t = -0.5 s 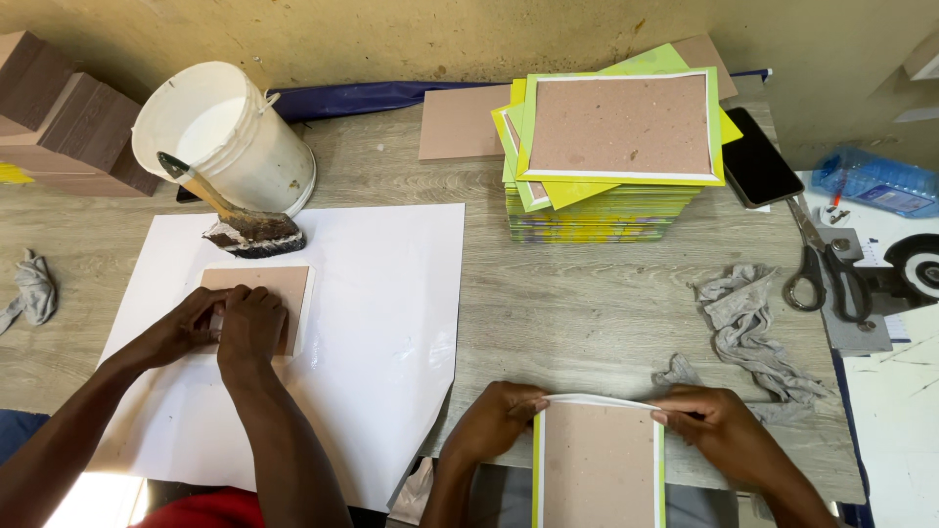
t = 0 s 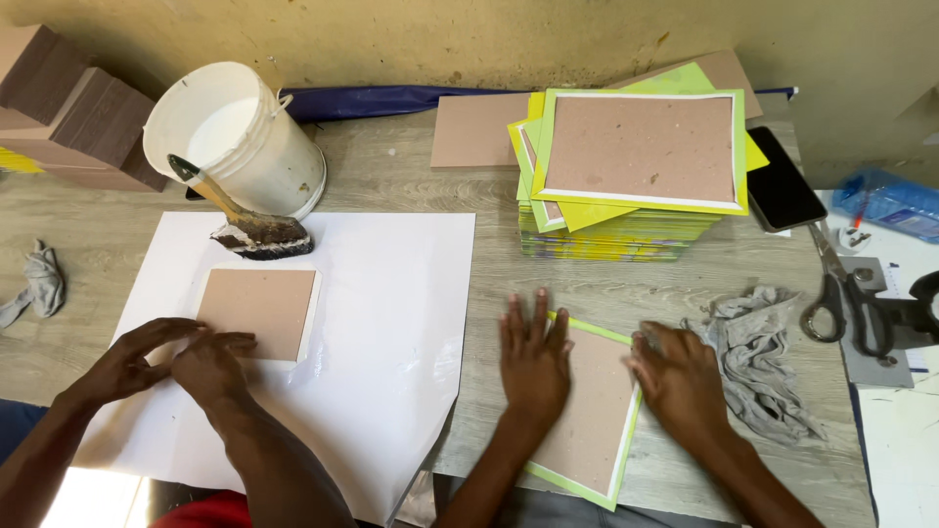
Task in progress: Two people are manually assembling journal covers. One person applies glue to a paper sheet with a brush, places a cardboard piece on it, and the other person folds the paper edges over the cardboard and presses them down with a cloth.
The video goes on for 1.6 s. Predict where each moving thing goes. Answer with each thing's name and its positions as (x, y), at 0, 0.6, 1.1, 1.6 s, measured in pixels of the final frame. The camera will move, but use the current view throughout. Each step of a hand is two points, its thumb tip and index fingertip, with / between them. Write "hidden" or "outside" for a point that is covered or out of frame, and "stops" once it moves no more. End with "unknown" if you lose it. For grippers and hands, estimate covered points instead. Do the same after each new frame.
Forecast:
cardboard cover with green-yellow paper edges: (582, 411) (559, 434) (561, 426) (561, 425)
crumpled grey cloth: (756, 359) (756, 359) (643, 306) (590, 290)
left hand: (580, 356)/(567, 322) (588, 387)/(611, 355) (575, 397)/(600, 385) (561, 409)/(586, 390)
right hand: (636, 364)/(639, 344) (607, 419)/(627, 382) (602, 363)/(602, 343) (580, 344)/(576, 355)

